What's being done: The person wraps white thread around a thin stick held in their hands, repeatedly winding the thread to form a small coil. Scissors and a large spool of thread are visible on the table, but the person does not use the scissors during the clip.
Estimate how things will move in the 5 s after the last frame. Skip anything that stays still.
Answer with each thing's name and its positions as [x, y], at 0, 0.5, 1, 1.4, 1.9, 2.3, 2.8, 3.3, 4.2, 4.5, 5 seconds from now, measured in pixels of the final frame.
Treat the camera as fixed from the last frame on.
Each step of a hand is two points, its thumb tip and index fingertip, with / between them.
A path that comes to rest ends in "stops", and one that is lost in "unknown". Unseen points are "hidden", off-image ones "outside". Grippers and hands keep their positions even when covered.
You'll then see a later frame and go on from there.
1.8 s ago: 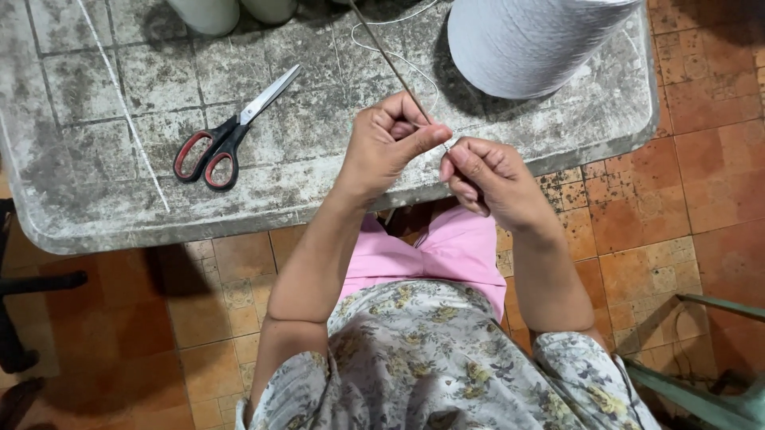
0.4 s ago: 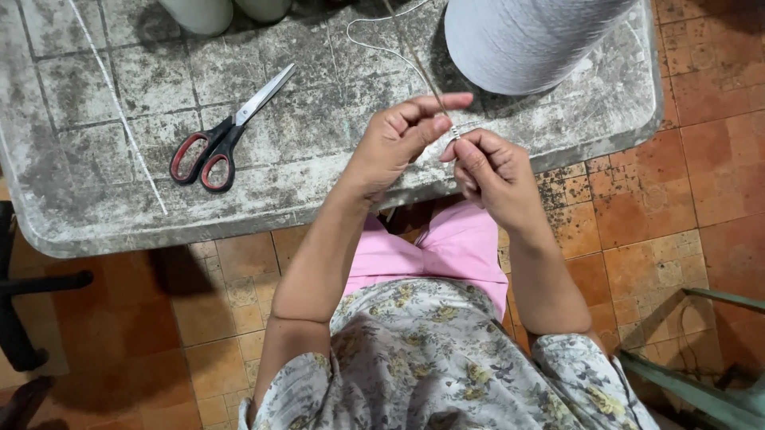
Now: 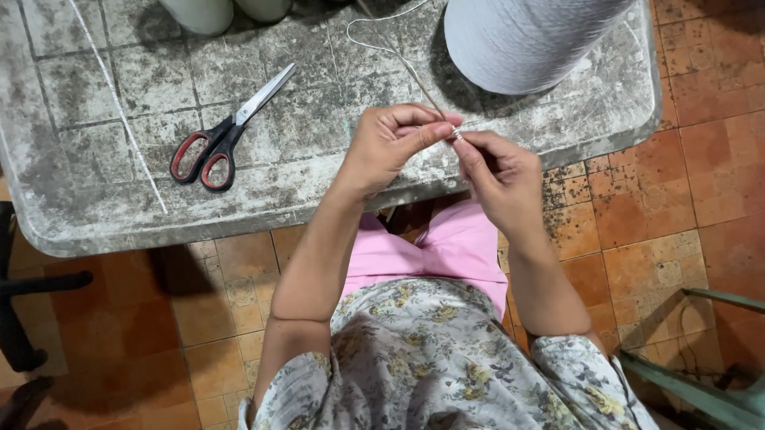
white thread strand: [385, 49] [383, 49] [387, 50] [387, 50] [388, 49] [388, 51] [384, 55] [372, 58] [367, 63] [366, 63] [356, 69]
left hand: [456, 127]/[456, 121] [451, 122]/[449, 121] [456, 124]/[453, 119] [456, 119]/[448, 115] [448, 126]/[449, 118] [452, 137]/[458, 114] [452, 139]/[453, 108] [445, 136]/[455, 100] [454, 117]/[450, 116] stops
right hand: [459, 142]/[450, 145] [466, 130]/[467, 124] [465, 139]/[452, 156] [459, 138]/[445, 146] [459, 144]/[446, 165] [460, 149]/[450, 170] [460, 152]/[449, 176] [464, 155]/[453, 182] [454, 143]/[454, 139] [454, 137]/[462, 135] [456, 133]/[461, 132]

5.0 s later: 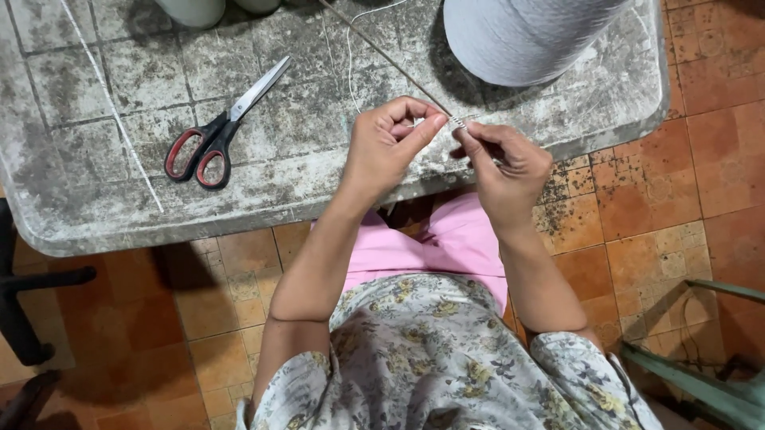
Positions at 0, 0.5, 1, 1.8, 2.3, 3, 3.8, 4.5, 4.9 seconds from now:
thin brown stick: [412, 81] [417, 78] [415, 85] [404, 107] [397, 101] [406, 79] [431, 79] [433, 50] [429, 54]
white thread strand: [350, 62] [353, 64] [364, 67] [370, 68] [370, 68] [373, 70] [364, 55] [357, 36] [357, 37]
left hand: [447, 115]/[447, 113] [450, 124]/[448, 123] [453, 133]/[454, 128] [441, 117]/[443, 115] [448, 127]/[449, 127] [443, 127]/[452, 92] [458, 125]/[453, 116] [465, 107]/[460, 105] [462, 107]/[458, 107]
right hand: [455, 127]/[460, 127] [463, 136]/[461, 140] [468, 126]/[468, 121] [462, 131]/[462, 136] [464, 131]/[464, 131] [458, 143]/[465, 121] [466, 138]/[461, 141] [473, 122]/[461, 127] [470, 120]/[463, 125]

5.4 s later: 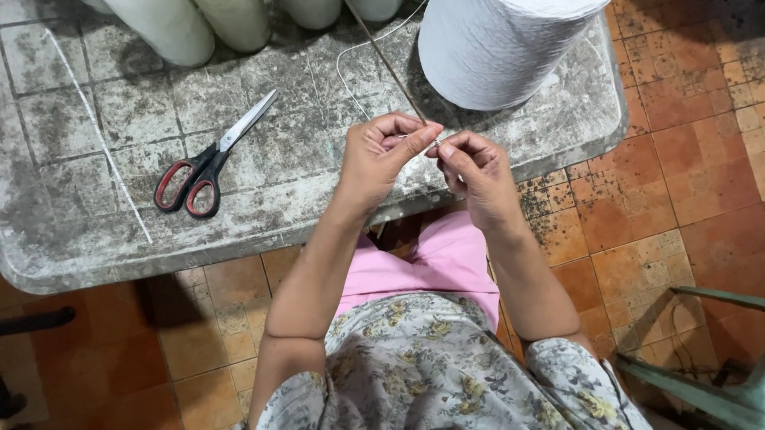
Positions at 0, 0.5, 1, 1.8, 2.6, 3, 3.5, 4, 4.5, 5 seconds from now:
thin brown stick: [402, 87] [400, 90] [401, 92] [403, 103] [405, 104] [394, 108] [396, 110] [399, 102] [401, 105] [403, 108]
white thread strand: [339, 74] [338, 75] [337, 73] [346, 76] [348, 79] [349, 80] [369, 80] stops
left hand: [436, 130]/[432, 129] [429, 123]/[425, 120] [433, 136]/[425, 130] [425, 136]/[426, 128] [436, 143]/[435, 142] [434, 147]/[428, 143] [426, 148]/[434, 129] [427, 147]/[426, 140] [431, 149]/[428, 143] [432, 151]/[424, 148]
right hand: [443, 147]/[439, 150] [438, 153]/[434, 160] [438, 155]/[434, 148] [440, 158]/[434, 159] [447, 154]/[440, 174] [438, 157]/[429, 166] [440, 162]/[431, 175] [443, 150]/[437, 159] [438, 158]/[432, 166] [435, 162]/[434, 161]

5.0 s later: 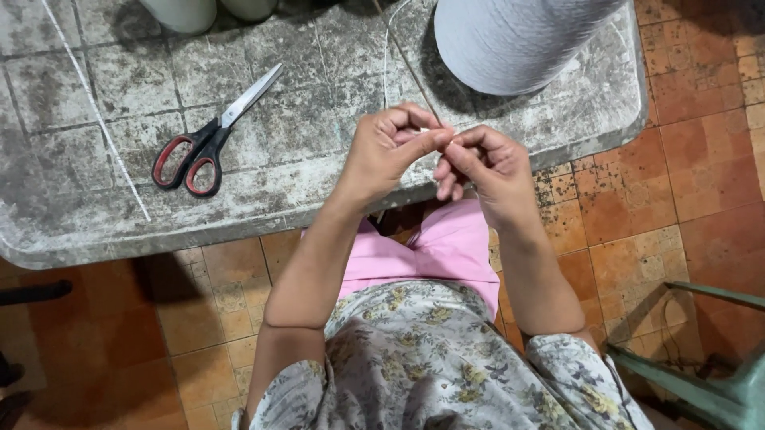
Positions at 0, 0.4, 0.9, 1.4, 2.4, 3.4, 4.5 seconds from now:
white thread strand: [386, 60] [398, 60] [397, 63] [396, 62] [395, 63] [420, 61] [416, 64]
left hand: [450, 134]/[440, 131] [451, 136]/[457, 131] [446, 128]/[446, 119] [448, 136]/[446, 133] [439, 128]/[442, 118] [432, 135]/[444, 103] [444, 136]/[444, 134]
right hand: [451, 146]/[449, 146] [461, 143]/[446, 162] [451, 136]/[452, 138] [453, 142]/[445, 160] [456, 134]/[446, 144] [452, 146]/[440, 152] [452, 149]/[443, 160]

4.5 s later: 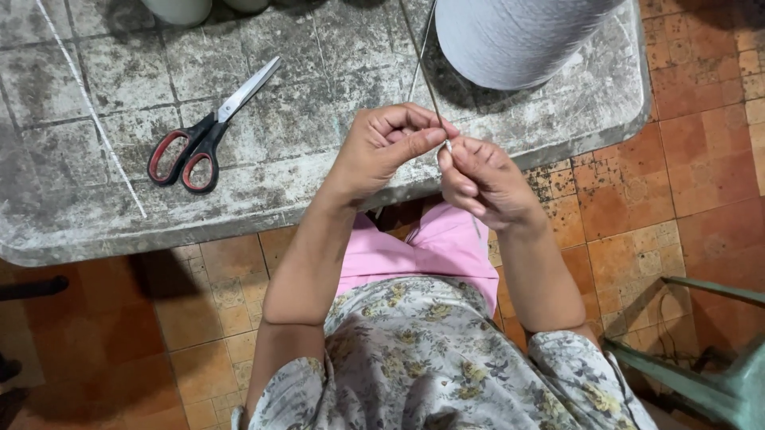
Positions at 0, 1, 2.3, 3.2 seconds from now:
thin brown stick: [428, 87] [414, 91] [412, 91] [406, 92]
left hand: [448, 132]/[448, 130] [441, 133]/[441, 124] [438, 131]/[434, 126] [436, 133]/[427, 127]

